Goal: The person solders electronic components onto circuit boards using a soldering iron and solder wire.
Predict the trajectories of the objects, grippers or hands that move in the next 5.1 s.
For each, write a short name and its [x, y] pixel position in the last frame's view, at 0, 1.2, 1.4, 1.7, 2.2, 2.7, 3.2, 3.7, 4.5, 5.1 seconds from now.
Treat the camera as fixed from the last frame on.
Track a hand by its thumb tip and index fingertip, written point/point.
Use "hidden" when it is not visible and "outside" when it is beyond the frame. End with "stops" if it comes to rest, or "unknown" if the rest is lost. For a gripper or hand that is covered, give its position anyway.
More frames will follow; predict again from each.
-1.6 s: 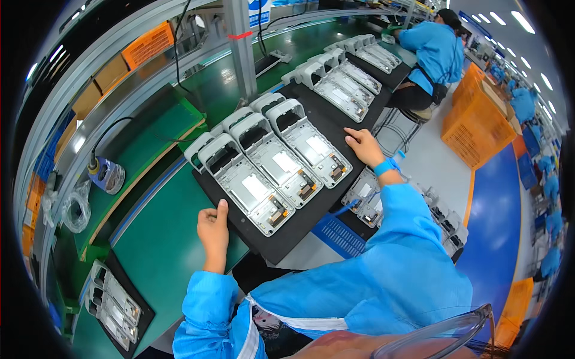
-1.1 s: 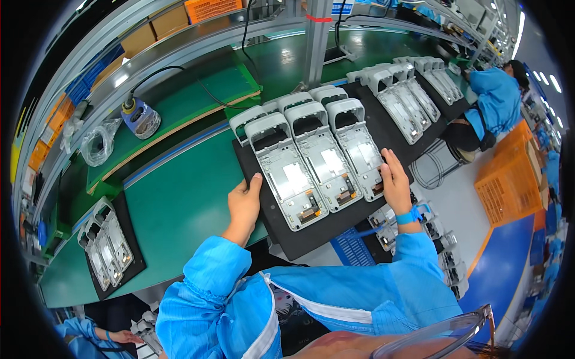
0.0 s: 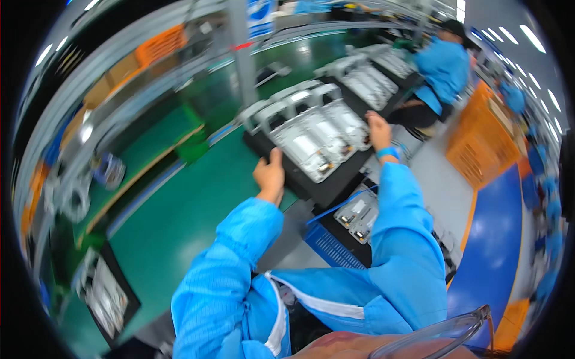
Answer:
soldering iron: hidden [130, 135] [131, 127] [154, 148] [128, 299] [164, 287] [246, 215] [214, 219] [218, 217] [219, 224]
black foam tray of grey device housings: [106, 294] [106, 294] [106, 294] [106, 294] [121, 311] [140, 304] [172, 277] [169, 273] [169, 266] [169, 266]
left hand: [277, 148]/[278, 154] [161, 350]/[161, 344] [130, 358]/[129, 352] [106, 337]/[109, 334] [105, 323]/[105, 323] [120, 318]/[119, 316] [138, 302]/[137, 300] [135, 296]/[138, 296] stops
right hand: [373, 118]/[371, 113] [108, 147]/[123, 140] [115, 128]/[123, 134] [126, 166]/[123, 167] [130, 299]/[126, 285] [165, 296]/[157, 281] [232, 215]/[222, 210] [179, 227]/[184, 228] [182, 225]/[190, 225] [183, 233]/[188, 229]

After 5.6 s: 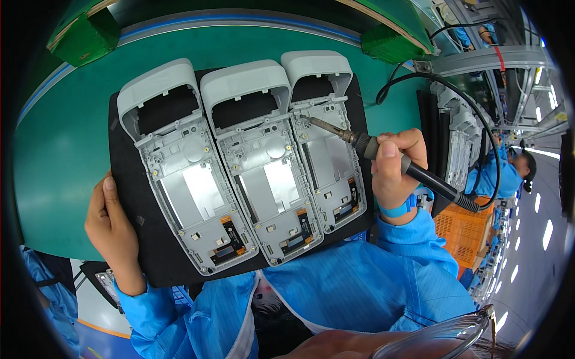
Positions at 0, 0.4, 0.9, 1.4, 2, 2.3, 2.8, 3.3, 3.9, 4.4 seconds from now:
soldering iron: [389, 156] [388, 155] [423, 161] [456, 0] outside [429, 12] [455, 45] [332, 201] [319, 196] [316, 198]
black foam tray of grey device housings: [262, 168] [260, 167] [258, 166] [252, 171] [253, 170] [253, 175] stops

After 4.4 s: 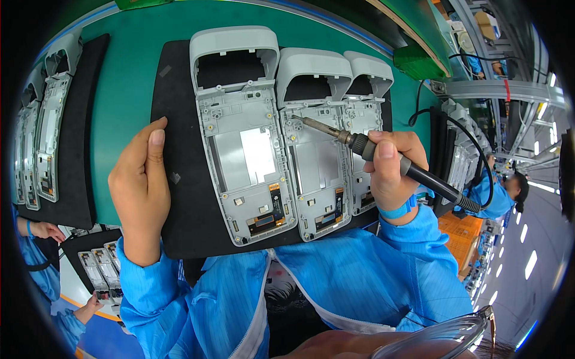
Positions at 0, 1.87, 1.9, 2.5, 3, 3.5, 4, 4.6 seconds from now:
soldering iron: [386, 158] [309, 145] [309, 144] [487, 144] hidden outside hidden hidden
black foam tray of grey device housings: [292, 148] hidden hidden [283, 158] [312, 177] [273, 218] [296, 171] [360, 141]
right hand: [382, 147]/[373, 140] [274, 132]/[275, 126] [274, 133]/[275, 127] [527, 133]/[499, 106] unknown

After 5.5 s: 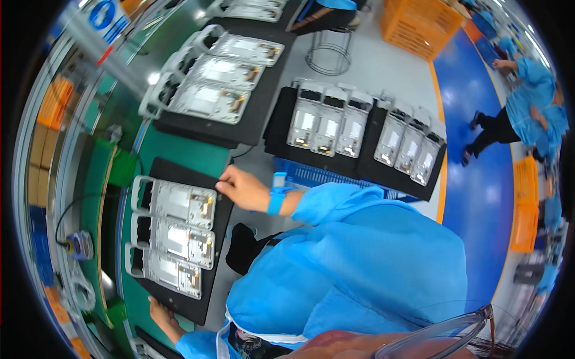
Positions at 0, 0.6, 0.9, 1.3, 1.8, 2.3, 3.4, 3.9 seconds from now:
black foam tray of grey device housings: [178, 238] [184, 224] [179, 227] [184, 218] [183, 223] [186, 236] [196, 240] [196, 240]
black foam tray of grey device housings: [153, 348] [153, 348] [153, 348] [153, 348] [153, 348] [153, 348] outside outside
left hand: [148, 296]/[158, 303] [151, 282]/[162, 289] [152, 286]/[164, 290] [152, 279]/[163, 283] [153, 281]/[164, 287] [156, 287]/[165, 287] outside outside
right hand: [219, 186]/[224, 181] [234, 167]/[243, 160] [231, 168]/[237, 169] [235, 166]/[238, 161] [233, 168]/[237, 165] [238, 179]/[243, 173] outside outside

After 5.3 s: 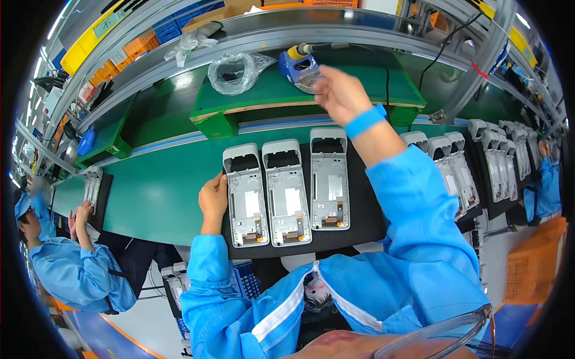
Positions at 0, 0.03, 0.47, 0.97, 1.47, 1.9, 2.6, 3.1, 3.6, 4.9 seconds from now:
soldering iron: [331, 46] [331, 46] [319, 46] [401, 144] [361, 165] [347, 158] [351, 158] [351, 159] hidden [303, 171]
black foam tray of grey device housings: [292, 196] [290, 197] [284, 199] [288, 199] [283, 187] [284, 181] [284, 179] [284, 179] [285, 180] [259, 181]
left hand: [224, 178]/[222, 175] [223, 178]/[221, 175] [220, 180]/[218, 177] [223, 181]/[221, 180] [228, 173]/[227, 172] [230, 168]/[230, 167] [232, 169]/[230, 165] [232, 169]/[230, 165] [233, 169]/[231, 165] [229, 174]/[228, 171]
right hand: [322, 65]/[326, 67] [314, 60]/[323, 63] [299, 39]/[305, 44] [391, 132]/[381, 131] [339, 151]/[339, 158] [325, 145]/[327, 151] [328, 146]/[332, 151] [329, 146]/[332, 152] unknown

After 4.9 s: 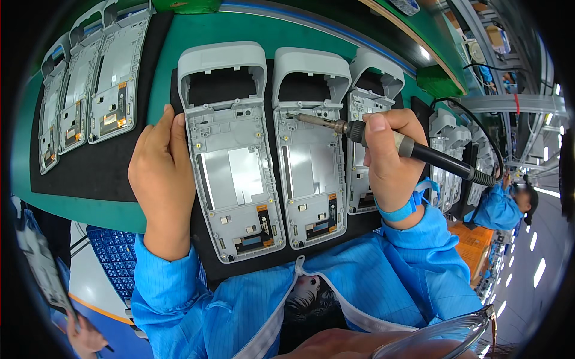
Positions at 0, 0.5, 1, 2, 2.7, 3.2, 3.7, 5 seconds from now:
soldering iron: [394, 142] [409, 151] [282, 156] [386, 158] [390, 148] [400, 147] hidden hidden
black foam tray of grey device housings: [301, 157] [286, 163] [252, 186] [275, 175] [292, 161] [295, 159] [322, 175] [377, 190]
left hand: [179, 119]/[171, 108] [173, 126]/[167, 117] [165, 140]/[159, 130] [167, 135]/[159, 126] [175, 123]/[168, 114] [173, 119]/[165, 110] [162, 139]/[152, 124] [194, 210]/[175, 191]
right hand: [374, 117]/[370, 125] [392, 129]/[389, 133] [224, 150]/[239, 148] [365, 141]/[365, 147] [359, 127]/[364, 133] [375, 128]/[376, 134] unknown

